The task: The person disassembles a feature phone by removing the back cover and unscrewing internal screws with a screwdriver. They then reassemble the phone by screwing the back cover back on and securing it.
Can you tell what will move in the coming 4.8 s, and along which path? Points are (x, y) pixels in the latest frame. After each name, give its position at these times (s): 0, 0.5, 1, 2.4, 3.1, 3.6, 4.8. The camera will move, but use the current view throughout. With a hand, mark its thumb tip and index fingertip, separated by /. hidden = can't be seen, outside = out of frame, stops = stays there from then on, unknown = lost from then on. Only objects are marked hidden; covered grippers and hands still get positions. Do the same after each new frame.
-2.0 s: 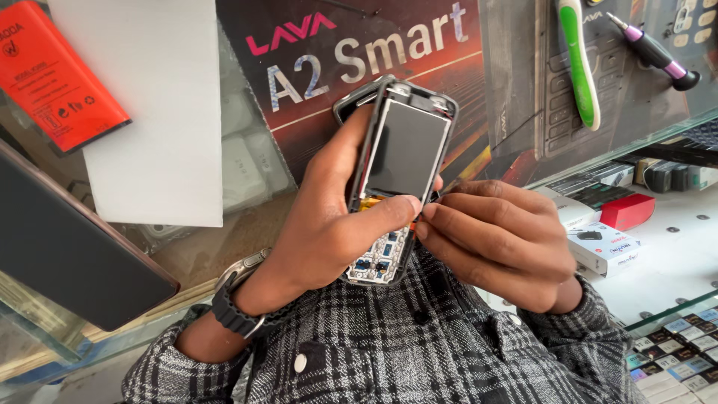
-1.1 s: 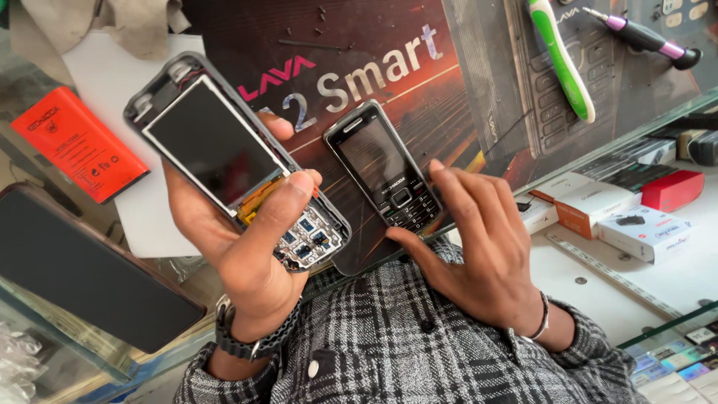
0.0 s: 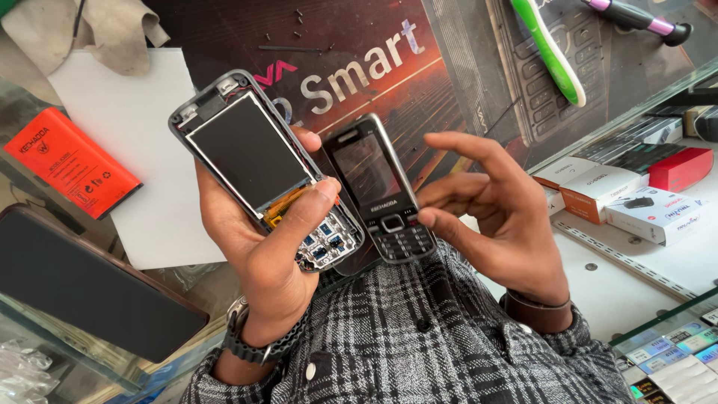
grey feature phone body: (267, 171) (265, 167) (259, 168) (324, 173) (306, 167) (312, 164) (314, 217)
black phone front cover with keypad: (379, 189) (366, 187) (395, 171) (341, 202) (310, 176) (310, 173) (302, 230)
left hand: (329, 187)/(262, 128) (322, 182)/(256, 124) (319, 180)/(251, 120) (281, 224)/(323, 102) (249, 165)/(341, 141) (247, 163)/(340, 134) (279, 212)/(291, 175)
right hand: (423, 215)/(434, 133) (408, 236)/(414, 145) (433, 209)/(467, 108) (394, 230)/(394, 189) (374, 245)/(374, 192) (384, 239)/(374, 214) (338, 270)/(356, 239)

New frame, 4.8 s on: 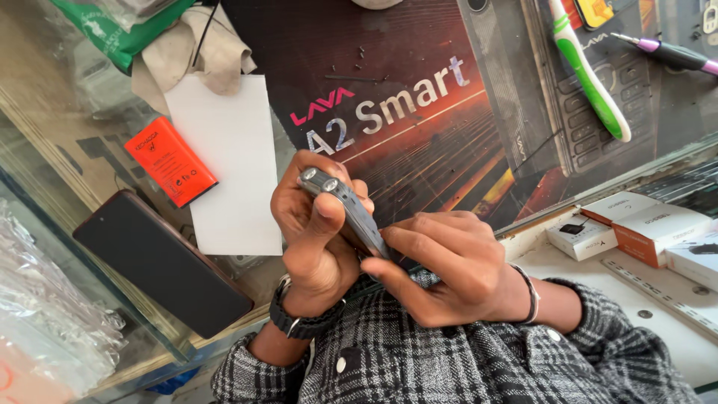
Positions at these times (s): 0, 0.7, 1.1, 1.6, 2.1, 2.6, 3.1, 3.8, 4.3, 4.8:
grey feature phone body: (350, 215) (421, 165) (458, 172) (463, 166) (480, 154) (480, 170) (436, 210) (439, 186) (419, 182) (436, 176)
black phone front cover with keypad: (340, 224) (440, 166) (467, 175) (471, 173) (490, 162) hidden hidden hidden hidden hidden
left hand: (323, 205)/(335, 181) (458, 254)/(419, 205) (429, 232)/(419, 201) (421, 216)/(412, 190) (418, 219)/(415, 194) (430, 242)/(409, 204) (408, 230)/(396, 204) (432, 231)/(430, 205) (386, 228)/(395, 212) (413, 236)/(407, 164)
right hand: (367, 264)/(384, 238) (460, 163)/(428, 184) (470, 186)/(491, 79) (462, 180)/(497, 123) (497, 169)/(530, 95) (551, 129)/(530, 107) (451, 233)/(447, 168) (428, 239)/(439, 203) (407, 232)/(413, 213) (477, 189)/(467, 190)

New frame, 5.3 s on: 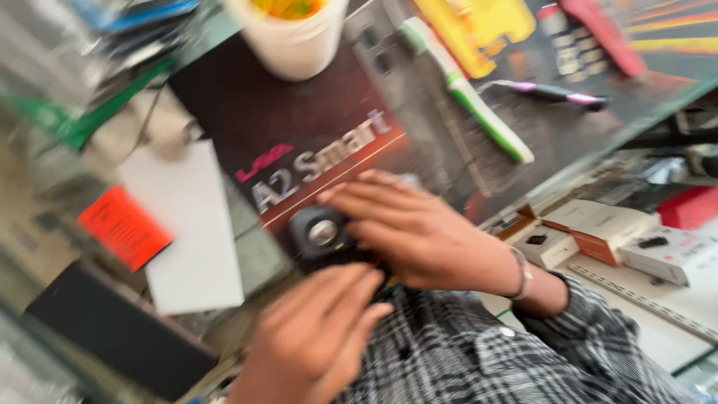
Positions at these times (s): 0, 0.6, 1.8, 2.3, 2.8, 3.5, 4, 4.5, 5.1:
grey feature phone body: (348, 224) (351, 220) (346, 213) (343, 213) (340, 213) (342, 218) (349, 210) stops
black and purple screwdriver: (550, 92) (536, 76) (357, 107) (334, 101) (350, 95) (326, 119) (421, 148) (423, 151) (426, 138)
left hand: (377, 314)/(368, 277) (325, 264)/(303, 210) (340, 265)/(303, 207) (336, 263)/(304, 213) (333, 265)/(302, 213) (308, 250)/(284, 221) (327, 257)/(298, 216) (331, 261)/(303, 215) (334, 262)/(304, 217)
right hand: (377, 248)/(370, 232) (566, 95)/(576, 82) (348, 124)/(389, 86) (332, 121)/(355, 60) (344, 110)/(336, 81) (332, 124)/(326, 109) (404, 162)/(410, 153) (407, 164)/(409, 154) (410, 151)/(410, 145)

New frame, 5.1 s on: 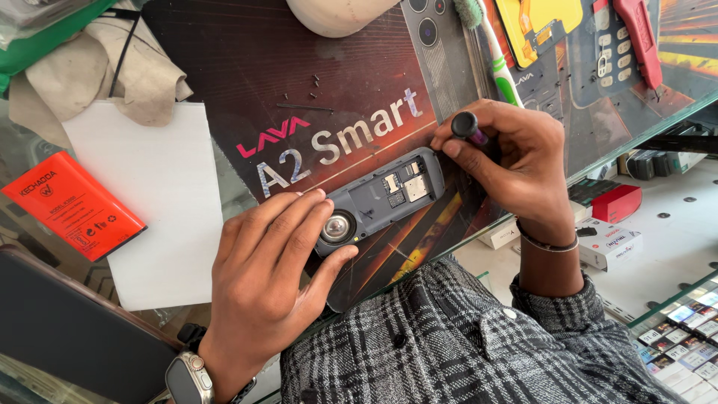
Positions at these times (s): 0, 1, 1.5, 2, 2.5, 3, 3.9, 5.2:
black and purple screwdriver: (472, 132) (476, 128) (474, 128) (460, 137) (474, 135) (473, 142) (478, 135) (485, 140)
right hand: (448, 143)/(450, 137) (440, 150)/(437, 134) (436, 153)/(438, 141) (438, 147)/(446, 146) (444, 154)/(445, 143) (445, 156)/(450, 145) (455, 135)/(450, 116) (474, 142)/(509, 88)

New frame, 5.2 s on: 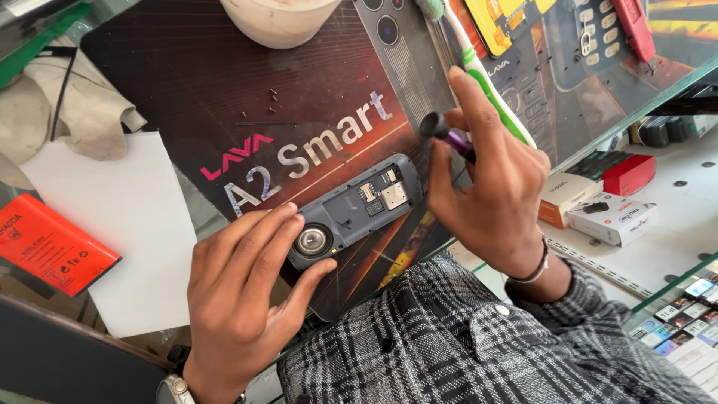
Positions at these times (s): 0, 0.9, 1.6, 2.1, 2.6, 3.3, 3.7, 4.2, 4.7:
grey feature phone body: (355, 211) (353, 211) (352, 214) (352, 214) (352, 213) (338, 231) (340, 224) (347, 224) (348, 221)
black and purple screwdriver: (451, 136) (465, 153) (462, 138) (464, 133) (460, 133) (292, 107) (273, 126) (278, 150) (462, 236)
left hand: (326, 266)/(295, 218) (341, 263)/(315, 208) (342, 267)/(316, 211) (341, 267)/(315, 213) (341, 267)/(314, 212) (330, 278)/(308, 227) (331, 268)/(307, 220) stops
right hand: (443, 138)/(466, 80) (420, 157)/(460, 102) (412, 157)/(437, 83) (411, 153)/(429, 90) (411, 154)/(425, 92) (301, 105)/(266, 86) (298, 104)/(257, 93) (297, 138)/(295, 99) (442, 207)/(453, 208)

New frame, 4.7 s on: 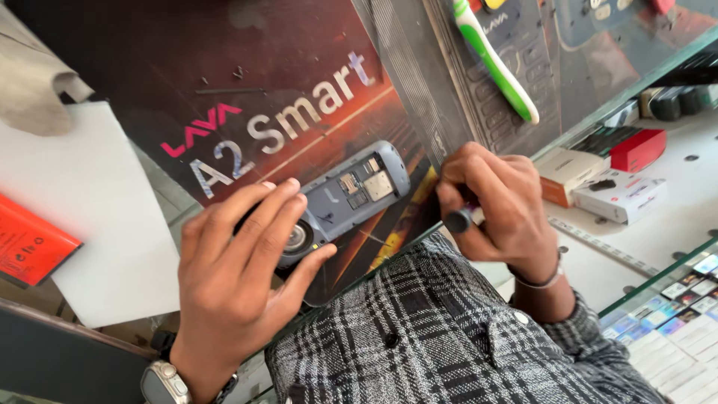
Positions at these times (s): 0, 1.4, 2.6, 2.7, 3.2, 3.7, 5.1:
grey feature phone body: (340, 202) (335, 192) (336, 193) (337, 193) (335, 195) hidden (328, 193)
black and purple screwdriver: (466, 218) (435, 219) (434, 229) (426, 229) (420, 228) (428, 229) (434, 188)
right hand: (444, 186)/(456, 187) (410, 173)/(419, 163) (417, 181)/(421, 173) (414, 183)/(417, 172) (410, 181)/(413, 171) (416, 184)/(420, 172) (436, 169)/(427, 153)

